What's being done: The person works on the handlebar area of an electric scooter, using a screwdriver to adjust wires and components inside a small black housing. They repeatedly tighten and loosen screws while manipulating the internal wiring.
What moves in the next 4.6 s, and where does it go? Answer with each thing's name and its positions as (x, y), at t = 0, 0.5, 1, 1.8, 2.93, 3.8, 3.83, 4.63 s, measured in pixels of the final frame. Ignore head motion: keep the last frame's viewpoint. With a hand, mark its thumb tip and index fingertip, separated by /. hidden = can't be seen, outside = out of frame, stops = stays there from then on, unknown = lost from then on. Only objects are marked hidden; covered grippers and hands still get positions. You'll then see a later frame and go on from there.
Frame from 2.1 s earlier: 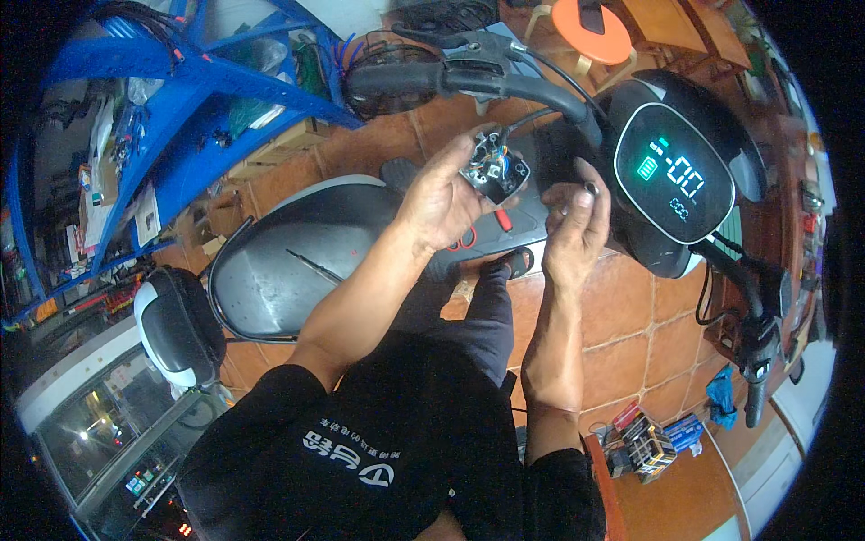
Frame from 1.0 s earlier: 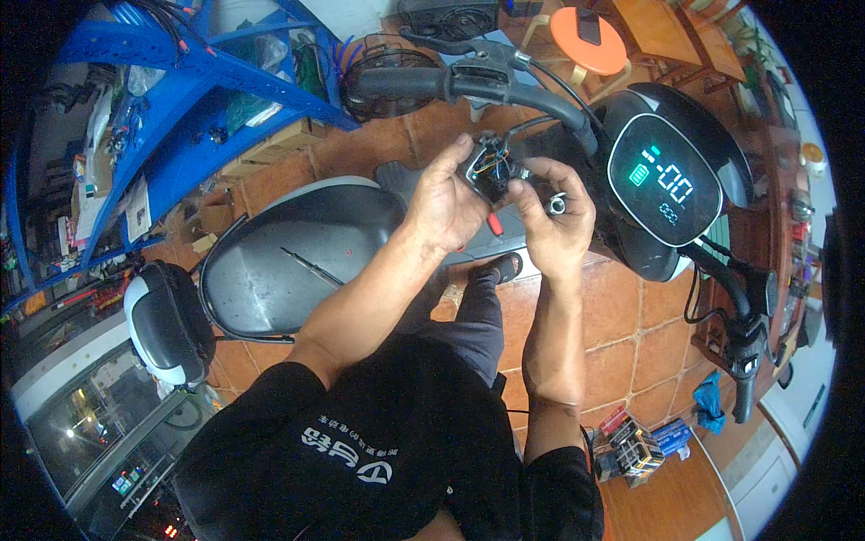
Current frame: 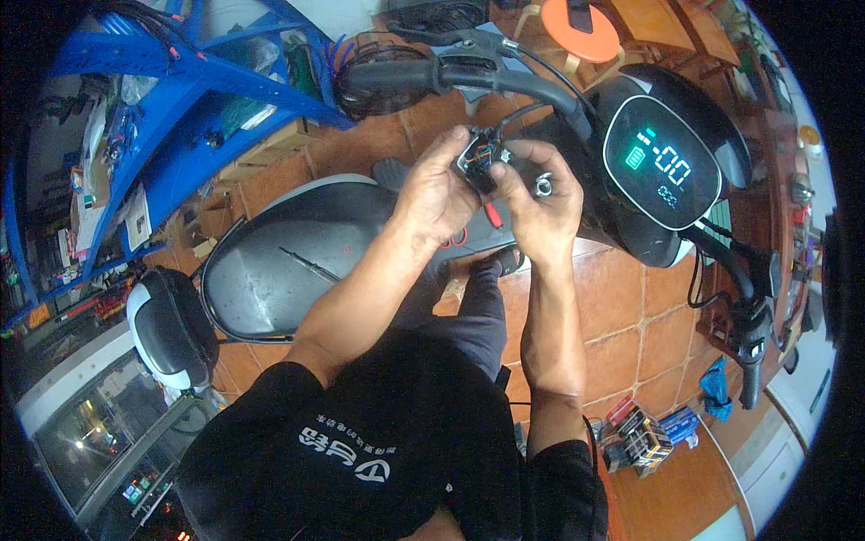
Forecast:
black switch housing with wires: (481, 160) (485, 159) (482, 160) (471, 158) (478, 157) (530, 125) (528, 122) (505, 118)
screwdriver with ribbed silver handle: (542, 185) (552, 162) (539, 154) (523, 165) (539, 155) (575, 125) (570, 126) hidden
left hand: (449, 128)/(482, 135) (453, 125)/(486, 127) (453, 123)/(486, 118) (446, 125)/(481, 124) (445, 117)/(489, 121) (506, 103)/(532, 101) (505, 100)/(530, 98) (470, 96)/(494, 92)
right hand: (495, 170)/(506, 154) (512, 136)/(529, 120) (502, 135)/(505, 111) (483, 153)/(486, 120) (500, 134)/(503, 109) (541, 113)/(543, 91) (535, 114)/(538, 93) (474, 107)/(478, 83)

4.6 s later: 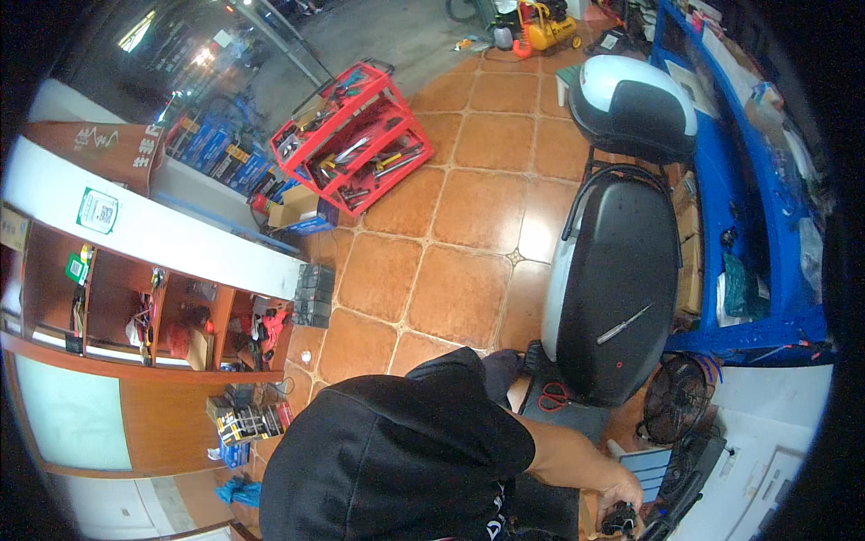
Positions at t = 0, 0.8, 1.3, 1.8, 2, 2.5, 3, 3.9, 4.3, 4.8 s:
black switch housing with wires: (619, 519) (604, 516) (617, 511) (620, 512) (622, 507) (608, 516) (616, 504) (617, 504) (632, 497) (619, 505)
screwdriver with ribbed silver handle: hidden outside outside (615, 539) (617, 533) (598, 538) (598, 537) hidden hidden hidden
left hand: (643, 509)/(634, 521) (630, 504)/(615, 517) (642, 503)/(632, 518) (640, 513)/(631, 520) (638, 515)/(629, 522) (628, 523)/(618, 530) (640, 497)/(624, 513) (645, 494)/(626, 507) (663, 491)/(641, 506) (651, 495)/(631, 511)
right hand: (640, 518)/(646, 523) (612, 530)/(616, 537) (617, 525)/(628, 531) (629, 524)/(639, 528) (633, 520)/(643, 524) (616, 524)/(621, 534) (619, 520)/(625, 532) (562, 521)/(556, 507) (538, 416)/(541, 419) (576, 404)/(586, 411)

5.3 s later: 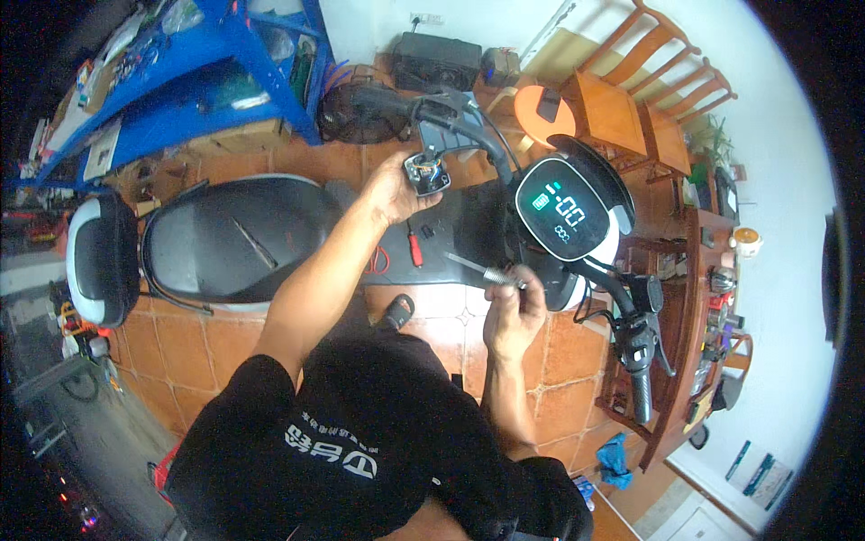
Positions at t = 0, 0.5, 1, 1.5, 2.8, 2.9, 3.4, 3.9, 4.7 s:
screwdriver with ribbed silver handle: (492, 275) (452, 185) (454, 177) (456, 184) (456, 186) (451, 183) (507, 238) (526, 259) (464, 210)
left hand: (409, 150)/(436, 154) (419, 160)/(443, 165) (416, 151)/(440, 155) (410, 152)/(435, 153) (404, 148)/(428, 154) (403, 147)/(427, 152) (402, 153)/(429, 162) (403, 156)/(416, 160) (398, 150)/(412, 157)
right hand: (504, 287)/(516, 267) (453, 196)/(466, 174) (447, 179)/(458, 165) (453, 186)/(467, 171) (443, 185)/(459, 178) (445, 184)/(459, 178) (503, 237)/(513, 234) (530, 259)/(527, 261) (458, 211)/(449, 208)

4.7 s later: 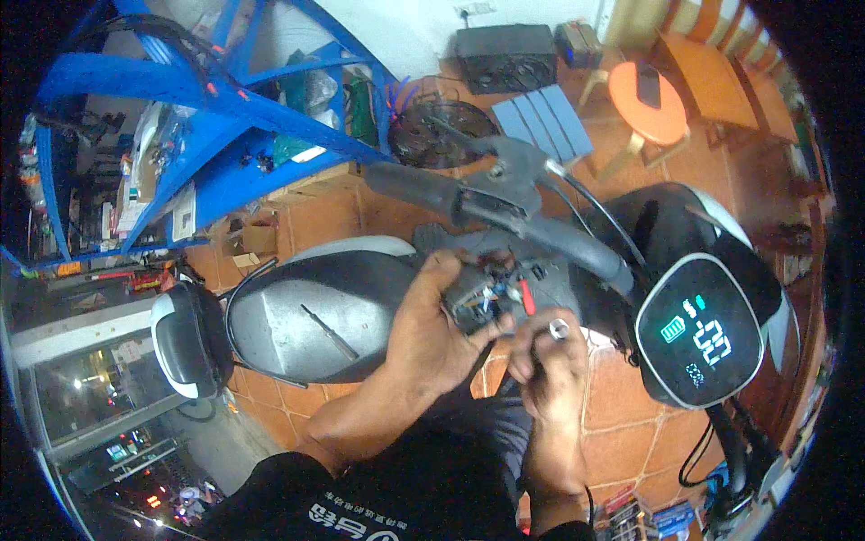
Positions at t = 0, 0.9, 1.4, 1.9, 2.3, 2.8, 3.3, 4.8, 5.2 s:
black switch housing with wires: (485, 299) (548, 235) (548, 227) (521, 270) (502, 301) (501, 295) (500, 295) (494, 284) (493, 289)
screwdriver with ribbed silver handle: (556, 327) hidden hidden (596, 339) (562, 329) (576, 312) (578, 306) (575, 309) (562, 318)
left hand: (442, 257)/(469, 258) (514, 191)/(539, 198) (483, 171)/(514, 169) (494, 231)/(530, 235) (478, 258)/(511, 261) (476, 255)/(514, 259) (471, 252)/(507, 258) (475, 243)/(515, 243) (474, 246)/(510, 247)
right hand: (547, 331)/(534, 324) (591, 276)/(610, 233) (545, 253)/(556, 209) (562, 320)/(572, 308) (512, 306)/(549, 293) (532, 288)/(559, 270) (530, 284)/(553, 267) (536, 286)/(552, 259) (535, 288)/(527, 269)

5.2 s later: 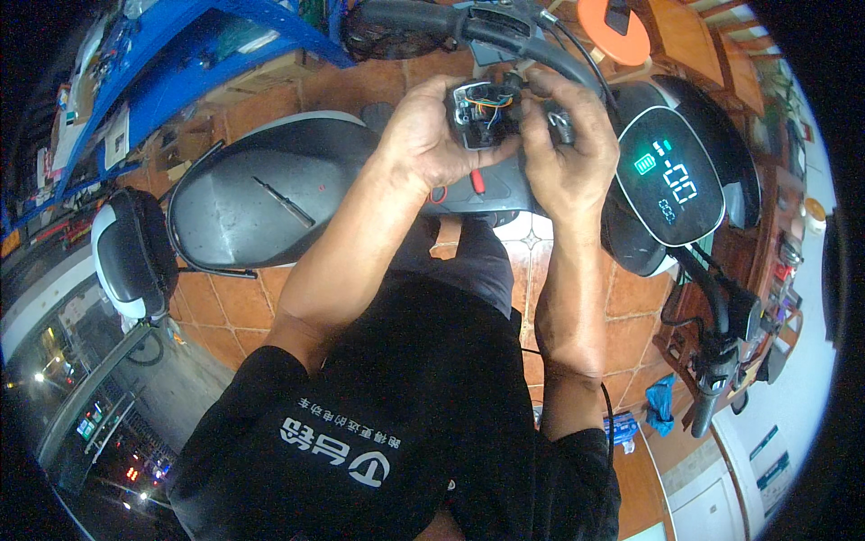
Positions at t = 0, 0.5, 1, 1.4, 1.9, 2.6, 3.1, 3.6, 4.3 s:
black switch housing with wires: (482, 115) (480, 115) (481, 113) (478, 110) (478, 109) (474, 111) (466, 101) (462, 96) (456, 92)
screwdriver with ribbed silver handle: (561, 126) (544, 121) (545, 124) (543, 121) (549, 116) (532, 119) (512, 114) stops
left hand: (465, 78)/(504, 76) (463, 78)/(499, 82) (455, 73)/(489, 77) (454, 72)/(482, 70) (454, 71)/(487, 71) (454, 75)/(483, 75) (446, 73)/(476, 74) (450, 73)/(481, 75) (445, 70)/(482, 67)
right hand: (534, 101)/(533, 78) (521, 104)/(518, 81) (511, 105)/(529, 77) (498, 98)/(535, 84) (514, 91)/(541, 90) (508, 112)/(508, 92) (492, 109)/(502, 90) (489, 102)/(498, 90) (490, 98)/(499, 86)

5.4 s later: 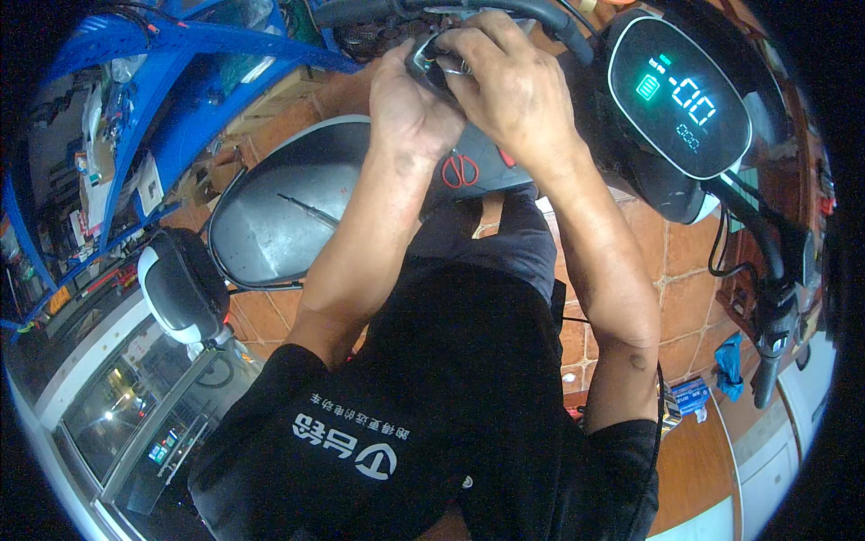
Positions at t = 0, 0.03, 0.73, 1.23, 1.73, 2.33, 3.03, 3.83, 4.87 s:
screwdriver with ribbed silver handle: (453, 64) (453, 64) (459, 67) (472, 64) (475, 65) (485, 65) (479, 76) (490, 90) (491, 84)
left hand: (409, 41)/(438, 28) (410, 41)/(439, 28) (407, 43)/(438, 31) (406, 50)/(440, 36) (413, 48)/(445, 37) (414, 47)/(445, 37) (414, 45)/(441, 37) (414, 53)/(454, 39) (417, 54)/(455, 38)
right hand: (456, 67)/(447, 42) (455, 66)/(446, 42) (451, 66)/(443, 44) (455, 69)/(457, 49) (460, 68)/(460, 45) (461, 66)/(463, 43) (450, 69)/(454, 54) (456, 77)/(467, 63) (454, 73)/(464, 59)

